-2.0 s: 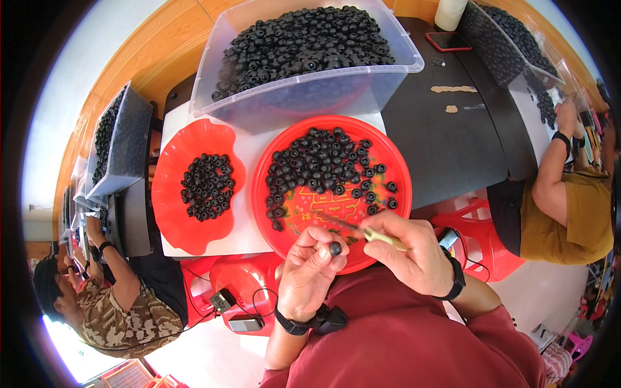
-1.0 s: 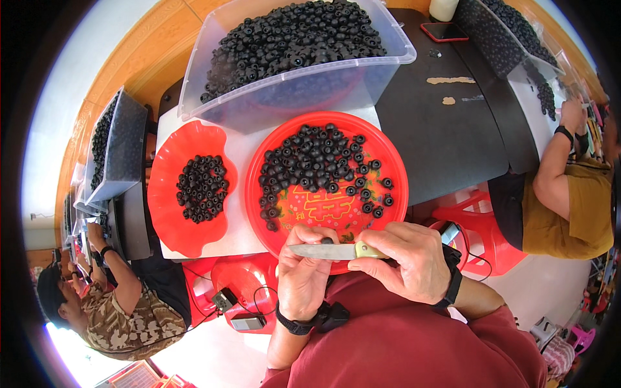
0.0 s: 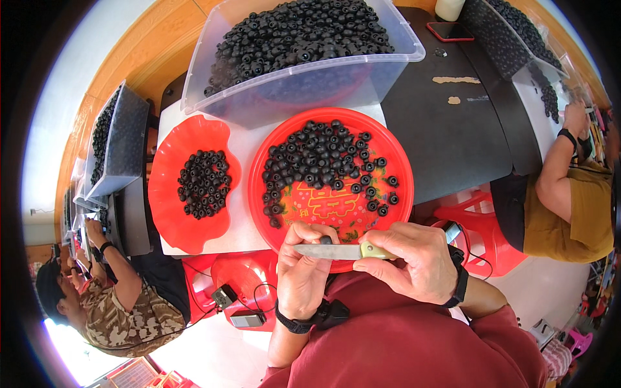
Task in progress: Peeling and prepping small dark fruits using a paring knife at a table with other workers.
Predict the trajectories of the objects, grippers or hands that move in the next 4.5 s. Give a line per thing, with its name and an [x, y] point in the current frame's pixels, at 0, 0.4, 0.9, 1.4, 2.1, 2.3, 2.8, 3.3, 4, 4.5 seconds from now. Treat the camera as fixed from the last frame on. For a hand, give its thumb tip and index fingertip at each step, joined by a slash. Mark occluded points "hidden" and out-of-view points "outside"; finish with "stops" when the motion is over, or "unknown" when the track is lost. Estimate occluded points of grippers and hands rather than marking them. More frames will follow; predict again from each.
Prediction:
paring knife with pale yellow handle: [355, 251] [360, 242] [359, 250] [359, 250] [360, 228] [361, 229] [428, 167] [427, 133] [417, 117] [415, 123]
small round black fruit: [325, 241] [323, 240] [321, 240] [322, 238] [345, 247] [352, 250] hidden hidden hidden hidden
left hand: [317, 252]/[312, 238] [316, 246]/[311, 236] [313, 249]/[309, 238] [315, 248]/[310, 238] [351, 257]/[342, 247] [340, 251]/[338, 242] [165, 309]/[148, 275] [223, 338]/[222, 317] outside/[282, 381] outside/[292, 381]
right hand: [360, 268]/[370, 244] [363, 258]/[374, 237] [364, 265]/[375, 243] [363, 264]/[374, 241] [351, 260]/[359, 238] [354, 260]/[358, 240] [421, 185]/[421, 193] [418, 148]/[426, 165] [406, 135]/[408, 147] [406, 140]/[407, 150]

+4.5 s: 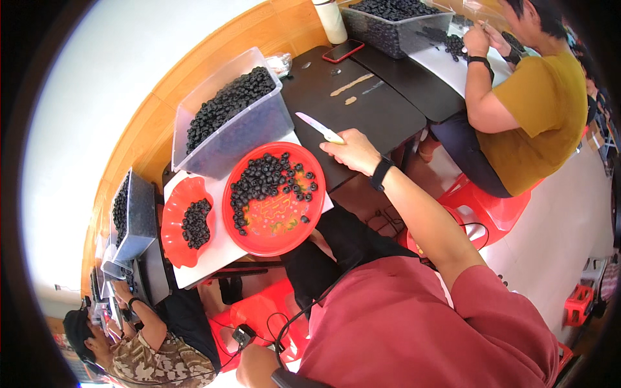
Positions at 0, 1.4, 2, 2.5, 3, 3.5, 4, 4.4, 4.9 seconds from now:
paring knife with pale yellow handle: [325, 132] [315, 181] [270, 205] [267, 234] [273, 237] [278, 221] [279, 221] [279, 220] [304, 178]
small round black fruit: [305, 219] hidden [265, 219] [262, 214] [262, 213] [255, 216] [255, 218] [256, 220] [246, 224]
left hand: [253, 348]/[247, 335] [277, 229]/[271, 217] [258, 222]/[262, 211] [256, 218]/[259, 211] [257, 218]/[258, 210] [244, 224]/[252, 213] [245, 225]/[250, 220] [245, 227]/[251, 221] [240, 227]/[241, 222]
right hand: [323, 146]/[332, 155] [309, 200]/[316, 198] [270, 218]/[262, 201] [288, 240]/[258, 202] [295, 239]/[263, 206] [282, 233]/[286, 208] [283, 232]/[287, 208] [285, 231]/[286, 208] [304, 190]/[309, 174]

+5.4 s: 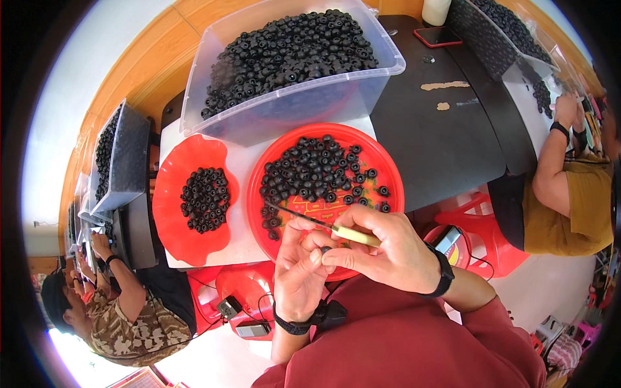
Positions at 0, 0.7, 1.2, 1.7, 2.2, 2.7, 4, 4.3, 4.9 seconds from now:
paring knife with pale yellow handle: [332, 227] [340, 255] [343, 244] [348, 248] [344, 252] [341, 251] [343, 240] [348, 246] [385, 209]
small round black fruit: [325, 251] [313, 242] [310, 250] [310, 245] [312, 248] hidden [336, 258] [343, 269] hidden
left hand: [314, 249]/[310, 218] [302, 252]/[302, 239] [301, 255]/[297, 244] [303, 248]/[296, 241] [305, 251]/[297, 245] [315, 254]/[307, 242] [325, 262]/[323, 252] [333, 274]/[334, 264] [233, 234]/[216, 215]
right hand: [328, 263]/[341, 236] [343, 273]/[359, 248] [345, 262]/[360, 242] [359, 251]/[358, 262] [354, 245]/[358, 279] [351, 248]/[358, 282] [343, 258]/[353, 270] [347, 266]/[344, 276] [381, 225]/[384, 241]

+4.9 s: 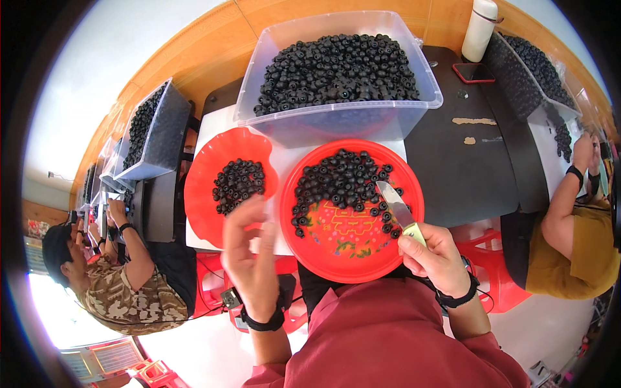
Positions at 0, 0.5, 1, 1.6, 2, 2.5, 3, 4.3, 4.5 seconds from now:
paring knife with pale yellow handle: [408, 224] [418, 217] [393, 228] [353, 255] [354, 251] [355, 251] [364, 246] [355, 253] [355, 251]
small round black fruit: hidden [347, 223] [332, 235] [328, 232] [330, 234] [331, 235] hidden [326, 234] [327, 235]
left hand: [268, 223]/[256, 202] [339, 228]/[346, 209] [330, 243]/[333, 222] [316, 234]/[322, 226] [316, 239]/[323, 231] [322, 240]/[321, 231] [318, 233]/[318, 228] [321, 242]/[316, 232] [323, 239]/[316, 232]
right hand: [402, 237]/[402, 253] [414, 231]/[414, 244] [394, 244]/[394, 245] [355, 270]/[368, 248] [357, 266]/[372, 242] [359, 266]/[372, 244] [364, 259]/[379, 242] [357, 269]/[372, 249] [357, 266]/[372, 248]

